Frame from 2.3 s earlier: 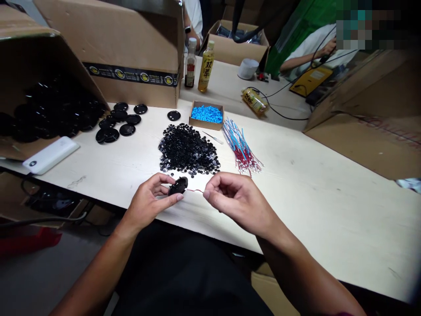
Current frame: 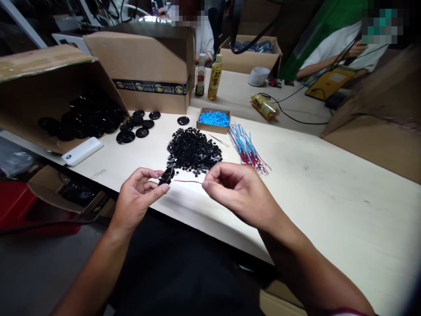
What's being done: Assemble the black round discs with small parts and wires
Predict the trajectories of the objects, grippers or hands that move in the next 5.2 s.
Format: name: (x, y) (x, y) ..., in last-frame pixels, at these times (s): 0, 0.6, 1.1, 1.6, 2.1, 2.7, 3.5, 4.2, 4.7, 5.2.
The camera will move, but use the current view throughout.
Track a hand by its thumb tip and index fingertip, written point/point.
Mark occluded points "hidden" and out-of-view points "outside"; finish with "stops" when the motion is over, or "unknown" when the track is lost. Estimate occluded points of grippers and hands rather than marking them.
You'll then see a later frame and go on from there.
black round disc: (167, 176) (153, 166) (145, 160) (137, 156) (136, 155) (138, 155) (143, 157) (138, 155) stops
red wire with white sleeve: (199, 183) (174, 166) (161, 159) (147, 162) (149, 153) (151, 149) (147, 143) (142, 146) (144, 154) (154, 158)
left hand: (169, 186)/(157, 179) (159, 175)/(147, 168) (152, 168)/(141, 161) (143, 163)/(133, 158) (140, 160)/(132, 158) (141, 161)/(135, 160) (140, 163)/(136, 167) (138, 161)/(132, 167) stops
right hand: (203, 188)/(208, 192) (177, 171)/(180, 173) (160, 161)/(167, 167) (146, 162)/(155, 169) (150, 152)/(157, 160) (155, 147)/(156, 152) (155, 141)/(150, 144) (150, 146)/(146, 152) (148, 154)/(148, 161) (152, 156)/(160, 163)

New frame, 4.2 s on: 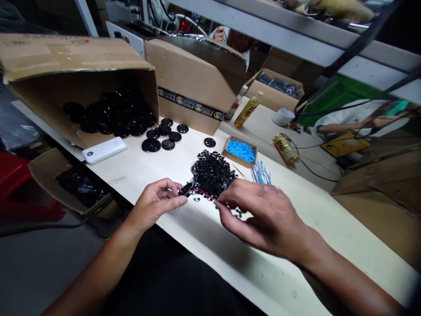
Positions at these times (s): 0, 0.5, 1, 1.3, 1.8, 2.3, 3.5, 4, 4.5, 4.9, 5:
black round disc: (185, 189) (183, 185) (180, 185) (180, 185) (182, 187) (182, 188) (187, 192) (191, 187) (193, 184) stops
red wire with white sleeve: (213, 199) (210, 206) (211, 206) (214, 202) (214, 202) (206, 218) (198, 200) (198, 198) (196, 193) stops
left hand: (187, 199)/(175, 199) (186, 197)/(174, 195) (185, 196)/(172, 195) (184, 196)/(172, 196) (186, 198)/(174, 197) (186, 199)/(173, 191) (191, 206)/(186, 191) (193, 201)/(192, 193) (191, 195)/(190, 189) stops
right hand: (224, 204)/(219, 210) (216, 208)/(217, 218) (213, 205)/(217, 213) (219, 203)/(221, 209) (217, 203)/(220, 208) (209, 221)/(211, 224) (201, 204)/(202, 208) (201, 198)/(200, 201) (200, 192)/(195, 196) stops

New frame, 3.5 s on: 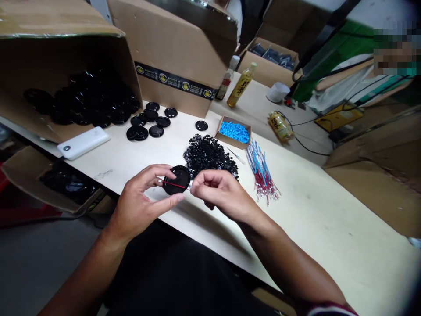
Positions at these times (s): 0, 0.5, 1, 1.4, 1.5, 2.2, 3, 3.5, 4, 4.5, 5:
black round disc: (176, 179) (180, 173) (182, 170) (182, 168) (182, 168) (176, 169) (181, 177) (183, 179) (183, 182) (182, 184) (181, 187)
red wire with white sleeve: (188, 187) (188, 184) (186, 179) (184, 179) (184, 179) (191, 179) (191, 184) (191, 184) (193, 182) (193, 185) (193, 188)
left hand: (182, 194)/(175, 178) (184, 188)/(182, 180) (181, 182)/(180, 176) (181, 182)/(179, 175) (181, 182)/(179, 175) (177, 181)/(175, 176) (182, 188)/(180, 181) (183, 191)/(182, 186) (181, 191)/(180, 188) (180, 194)/(178, 192) (178, 200)/(179, 195)
right hand: (192, 190)/(193, 195) (190, 184)/(191, 187) (189, 178)/(186, 182) (191, 178)/(186, 183) (190, 178)/(186, 183) (192, 184)/(189, 176) (192, 189)/(194, 190) (195, 186)/(195, 188) (195, 186)/(193, 189) (194, 188)/(192, 192) (191, 192)/(194, 194)

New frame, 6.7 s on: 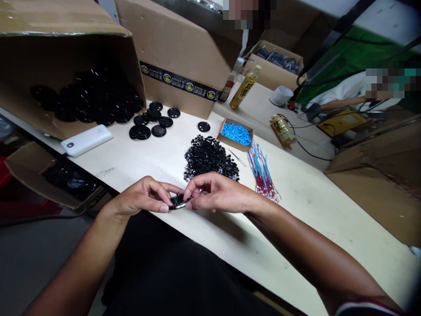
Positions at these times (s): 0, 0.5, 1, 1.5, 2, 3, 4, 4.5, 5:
black round disc: (178, 201) (178, 198) (181, 191) (179, 187) (177, 186) (178, 180) (176, 179) (177, 183) (178, 186)
red wire with white sleeve: (184, 205) (182, 201) (185, 193) (184, 189) (183, 188) (183, 183) (183, 183) (181, 187) (181, 189)
left hand: (169, 211)/(172, 206) (169, 208)/(171, 204) (174, 201)/(179, 192) (177, 193)/(176, 193) (175, 194)/(177, 182) (183, 186)/(182, 175) (175, 184)/(171, 180) (174, 188)/(170, 183) (170, 190)/(168, 187)
right hand: (183, 209)/(184, 203) (185, 204)/(184, 199) (184, 195)/(187, 193) (181, 191)/(185, 190) (183, 190)/(187, 188) (179, 188)/(186, 185) (191, 186)/(192, 189) (187, 188)/(190, 192) (186, 190)/(188, 191)

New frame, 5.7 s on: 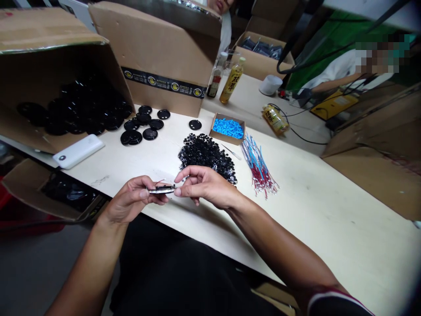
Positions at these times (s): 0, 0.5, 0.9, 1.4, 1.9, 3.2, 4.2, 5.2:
black round disc: (164, 188) (167, 184) (169, 183) (172, 186) (169, 185) (167, 191) (173, 199) (198, 207)
red wire with white sleeve: (167, 190) (170, 186) (172, 187) (176, 188) (173, 186) (171, 192) (176, 196) (204, 205)
left hand: (150, 192)/(153, 191) (157, 186)/(166, 178) (174, 191)/(173, 182) (171, 190)/(169, 187) (167, 188)/(165, 186) (159, 196)/(160, 191) (165, 199)/(173, 186) (200, 211)/(193, 207)
right hand: (174, 195)/(176, 184) (177, 191)/(176, 186) (178, 190)/(175, 189) (179, 192)/(177, 183) (184, 189)/(185, 190) (174, 194)/(179, 189) (178, 196)/(178, 194) (214, 213)/(209, 197)

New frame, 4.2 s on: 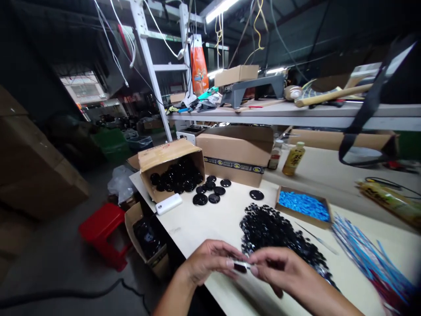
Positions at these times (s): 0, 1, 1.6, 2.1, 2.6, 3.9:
black round disc: (240, 266) (271, 293) (303, 311) outside outside outside
red wire with white sleeve: (243, 263) (279, 294) (310, 312) outside outside outside
left hand: (234, 261)/(240, 253) (274, 299)/(264, 291) outside/(293, 309) outside outside outside
right hand: (248, 263)/(245, 264) (296, 312)/(284, 285) outside outside outside outside

